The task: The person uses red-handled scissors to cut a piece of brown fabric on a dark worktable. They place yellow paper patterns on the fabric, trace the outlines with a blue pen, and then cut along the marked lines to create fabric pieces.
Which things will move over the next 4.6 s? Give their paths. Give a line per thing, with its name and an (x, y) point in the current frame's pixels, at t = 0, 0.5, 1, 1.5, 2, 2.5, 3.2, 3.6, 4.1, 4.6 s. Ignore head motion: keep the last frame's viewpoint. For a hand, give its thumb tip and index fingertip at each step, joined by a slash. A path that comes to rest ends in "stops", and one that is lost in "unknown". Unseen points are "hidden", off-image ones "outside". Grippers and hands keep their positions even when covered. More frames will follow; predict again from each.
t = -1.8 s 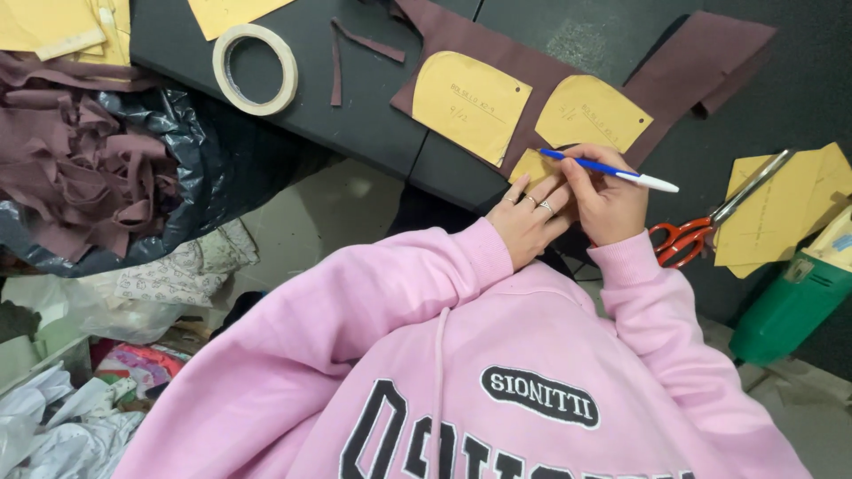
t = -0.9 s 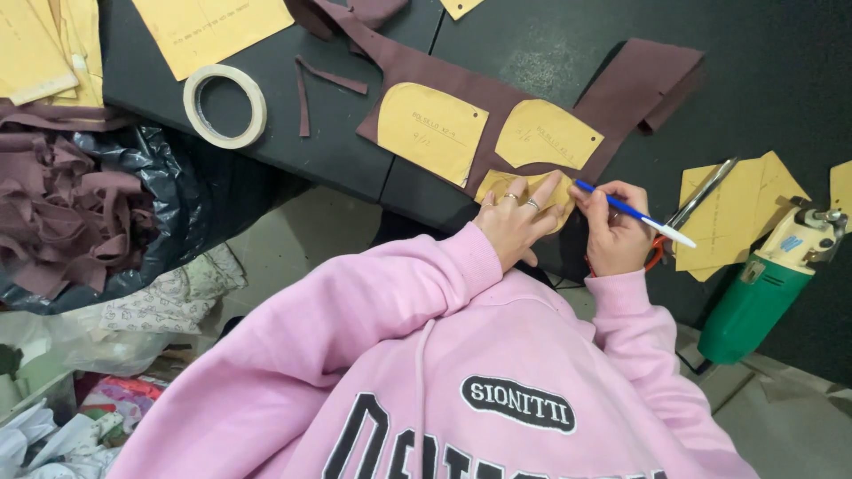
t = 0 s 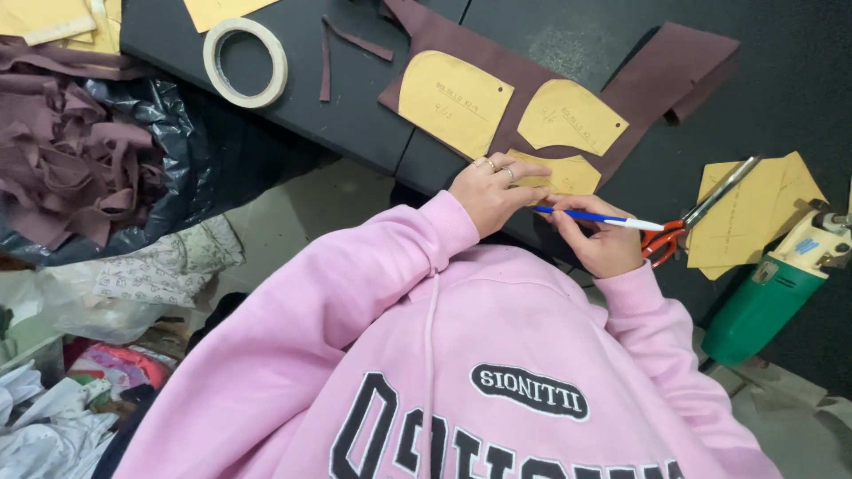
blue and white pen: (598, 218) (627, 216) (684, 188) (623, 169) (674, 154) (586, 94) (649, 126) (670, 163) (646, 193) (605, 221)
left hand: (524, 201)/(543, 192) (526, 216)/(563, 201) (549, 212)/(567, 202) (566, 214)/(562, 130) (579, 212)/(568, 131) (583, 219)/(565, 161) (586, 220)/(590, 135) (582, 223)/(601, 136) (578, 226)/(606, 139) (578, 207)/(603, 135)
right hand: (558, 216)/(558, 205) (586, 221)/(590, 217) (633, 186)/(638, 182) (610, 148)/(613, 127) (639, 128)/(629, 109) (537, 120)/(545, 107) (600, 108)/(602, 105) (623, 137)/(627, 135) (623, 159)/(631, 150) (587, 195)/(595, 187)

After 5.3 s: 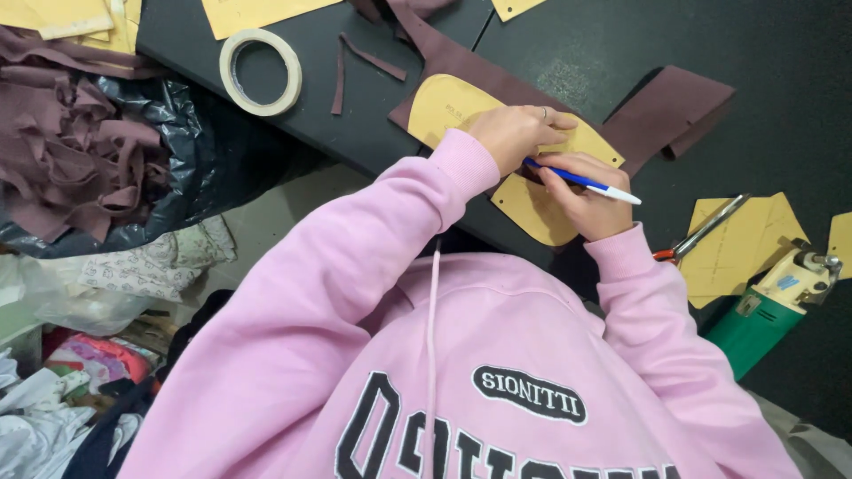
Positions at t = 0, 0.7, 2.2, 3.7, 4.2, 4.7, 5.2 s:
blue and white pen: (582, 181) (623, 172) (582, 183) (756, 180) stops
red-handled scissors: (688, 243) (688, 243) (688, 243) (707, 246) (579, 317) (490, 298) (487, 280)
large yellow paper pattern with rounded corner: (450, 113) (450, 113) (484, 127) (675, 57) stops
small rounded yellow paper pattern: (535, 210) (535, 210) (554, 215) (722, 170) stops
large brown fabric piece: (530, 97) (530, 97) (530, 97) (530, 97) (544, 170) (532, 188) (534, 187)
left hand: (541, 147)/(563, 141) (541, 156)/(568, 143) (465, 132)/(457, 76) (432, 153)/(428, 135) (492, 184)/(484, 181) (491, 203)/(486, 198) (492, 209)/(489, 200)
right hand: (545, 171)/(543, 158) (579, 175)/(574, 165) (560, 221)/(594, 191) (638, 261)/(688, 259) (548, 318)/(542, 309) (473, 286)/(448, 264) (454, 279)/(453, 260)

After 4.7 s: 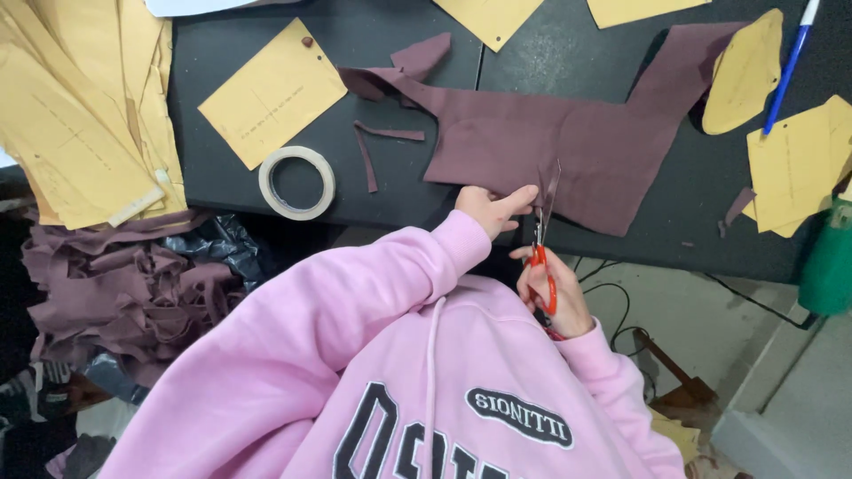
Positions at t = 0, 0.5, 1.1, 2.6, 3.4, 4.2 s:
red-handled scissors: (541, 242) (542, 242) (551, 227) (568, 182) (568, 150) (565, 230)
large brown fabric piece: (559, 153) (561, 152) (572, 153) (584, 146) (616, 117) (588, 118)
left hand: (532, 190)/(527, 189) (535, 194)/(531, 189) (536, 184)/(528, 188) (537, 175)/(532, 170) (531, 167)/(531, 160) (485, 198)/(485, 182)
right hand: (542, 268)/(514, 261) (525, 275)/(519, 258) (535, 249)/(524, 239) (556, 198)/(552, 218) (568, 165)/(560, 191) (601, 237)/(570, 262)

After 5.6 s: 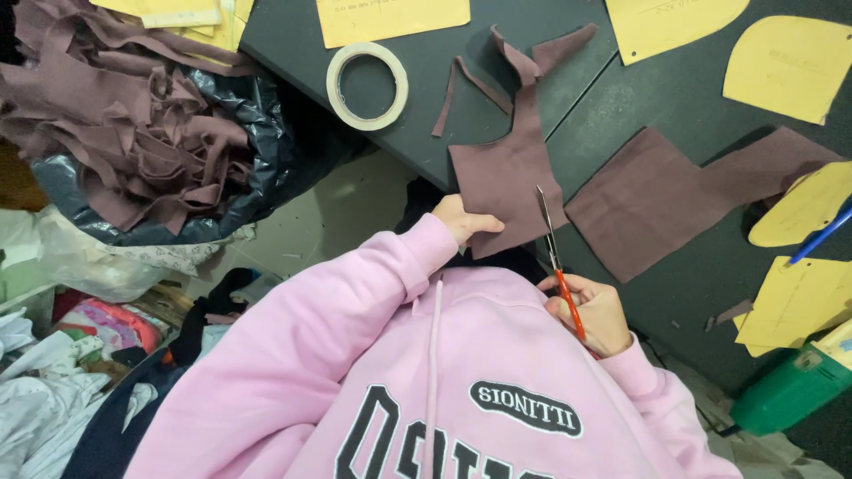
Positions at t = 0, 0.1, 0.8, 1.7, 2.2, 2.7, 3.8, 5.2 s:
red-handled scissors: (555, 263) (554, 264) (550, 255) (545, 241) (551, 246) (542, 245) (534, 235) (534, 248)
small brown fabric cutout: (506, 193) (503, 193) (506, 193) (506, 185) (505, 184) (496, 201) (485, 192) (490, 214)
left hand: (499, 225)/(501, 214) (497, 226)/(498, 215) (516, 210)/(509, 197) (512, 195)/(508, 181) (512, 199)/(505, 178) (507, 187)/(501, 171) (499, 196)/(500, 159) (486, 202)/(484, 192)
right hand: (544, 303)/(539, 287) (544, 304)/(540, 288) (538, 294)/(534, 273) (536, 276)/(522, 248) (533, 286)/(534, 262) (537, 287)/(523, 260) (527, 284)/(519, 250) (535, 305)/(528, 268)

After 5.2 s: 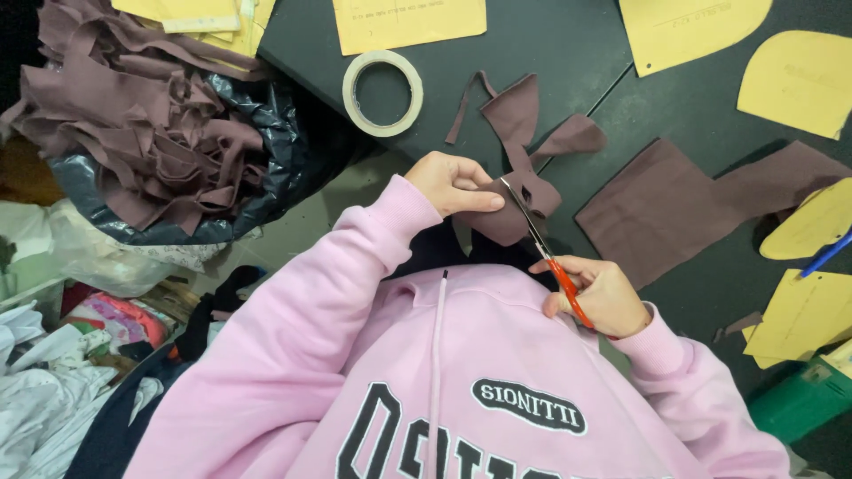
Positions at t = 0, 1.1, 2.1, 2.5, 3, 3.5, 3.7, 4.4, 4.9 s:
red-handled scissors: (543, 250) (530, 233) (717, 146) (661, 267) (636, 281) (659, 268) (643, 247) (653, 262) (680, 259)
small brown fabric cutout: (501, 216) (497, 235) (569, 204) (627, 78) (630, 63) (640, 108) (633, 109) (632, 157) (649, 177)
left hand: (497, 203)/(494, 194) (497, 221)/(499, 206) (583, 208)/(584, 186) (617, 93)/(645, 42) (610, 109)/(639, 48) (615, 177)/(657, 95) (611, 177)/(649, 92) (610, 217)/(656, 140) (618, 230)/(663, 175)
right hand: (543, 308)/(536, 270) (526, 295)/(533, 246) (637, 195)/(693, 152) (646, 320)/(617, 272) (696, 371)/(582, 290) (716, 366)/(594, 267) (621, 308)/(599, 264) (651, 330)/(594, 265) (680, 335)/(610, 255)

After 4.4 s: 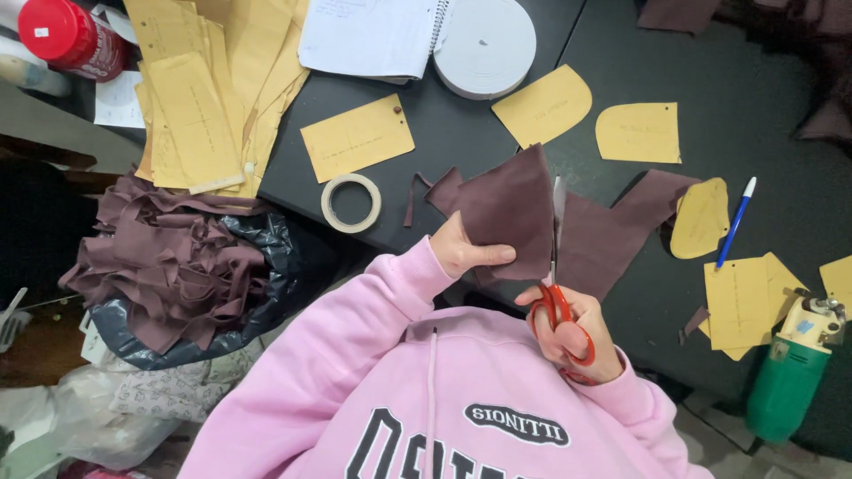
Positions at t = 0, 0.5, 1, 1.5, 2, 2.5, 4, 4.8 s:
red-handled scissors: (552, 279) (564, 270) (592, 274) (699, 314) (690, 362) (576, 408) (579, 324) (572, 320)
large brown fabric piece: (606, 237) (606, 237) (606, 237) (606, 237) (606, 237) (606, 237) (515, 257) (511, 260)
small brown fabric cutout: (507, 213) (524, 222) (544, 249) (711, 52) hidden hidden hidden hidden
left hand: (510, 257)/(520, 198) (519, 264)/(537, 219) (520, 281)/(544, 256) (680, 102)/(729, 20) (546, 209)/(552, 188) (509, 299)/(513, 292) (517, 307)/(514, 307) (520, 307)/(516, 297)
right hand: (562, 327)/(523, 301) (579, 321)/(527, 288) (620, 338)/(548, 288) (702, 378)/(643, 313) (695, 400)/(642, 356) (594, 431)/(552, 431) (590, 359)/(577, 350) (585, 353)/(565, 340)

